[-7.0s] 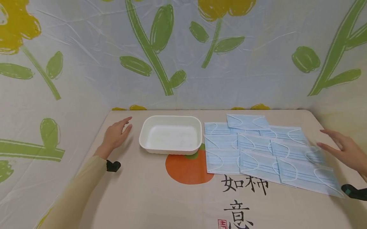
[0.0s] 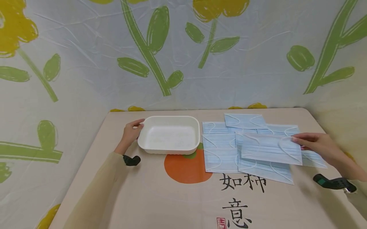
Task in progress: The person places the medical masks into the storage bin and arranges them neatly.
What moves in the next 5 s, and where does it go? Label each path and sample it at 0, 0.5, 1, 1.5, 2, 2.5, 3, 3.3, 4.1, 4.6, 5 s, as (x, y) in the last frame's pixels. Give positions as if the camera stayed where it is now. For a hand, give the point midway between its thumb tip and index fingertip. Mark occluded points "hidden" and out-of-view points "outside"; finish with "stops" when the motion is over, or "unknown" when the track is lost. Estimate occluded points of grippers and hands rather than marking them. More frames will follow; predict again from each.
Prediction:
light blue medical mask: (271, 148) (257, 144) (248, 141) (238, 137) (230, 133) (220, 131) (207, 130) (201, 130) (188, 128) (183, 127) (175, 128)
right hand: (298, 141) (283, 135) (274, 131) (264, 126) (255, 122) (244, 121) (232, 121) (225, 120) (209, 117) (200, 116) (193, 116)

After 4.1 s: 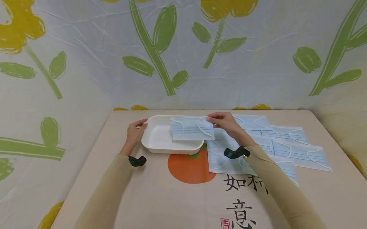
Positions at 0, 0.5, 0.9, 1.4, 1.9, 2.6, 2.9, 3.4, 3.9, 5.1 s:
light blue medical mask: (193, 128) (187, 128) (180, 128) (173, 129) (170, 132) (170, 135) (170, 135) (170, 136) stops
right hand: (213, 118) (205, 117) (197, 116) (190, 118) (187, 120) (187, 122) (188, 123) (189, 125) (191, 126) (192, 126)

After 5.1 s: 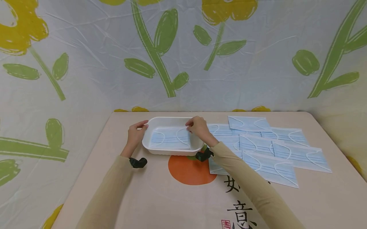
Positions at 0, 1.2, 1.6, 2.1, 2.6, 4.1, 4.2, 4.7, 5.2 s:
right hand: (192, 127) (195, 123) (202, 122) (216, 120) (234, 118) (267, 117) (268, 117) (270, 117) (272, 117)

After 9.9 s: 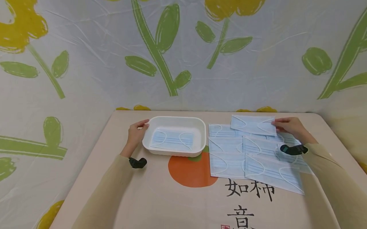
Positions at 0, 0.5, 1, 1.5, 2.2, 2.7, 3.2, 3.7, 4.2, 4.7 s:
light blue medical mask: (253, 125) (253, 123) (254, 122) (253, 122) (249, 121) (247, 121) (245, 120) (239, 117) (235, 117) (230, 118)
right hand: (280, 122) (279, 122) (282, 121) (282, 120) (278, 119) (277, 118) (274, 117) (268, 115) (264, 113) (259, 113)

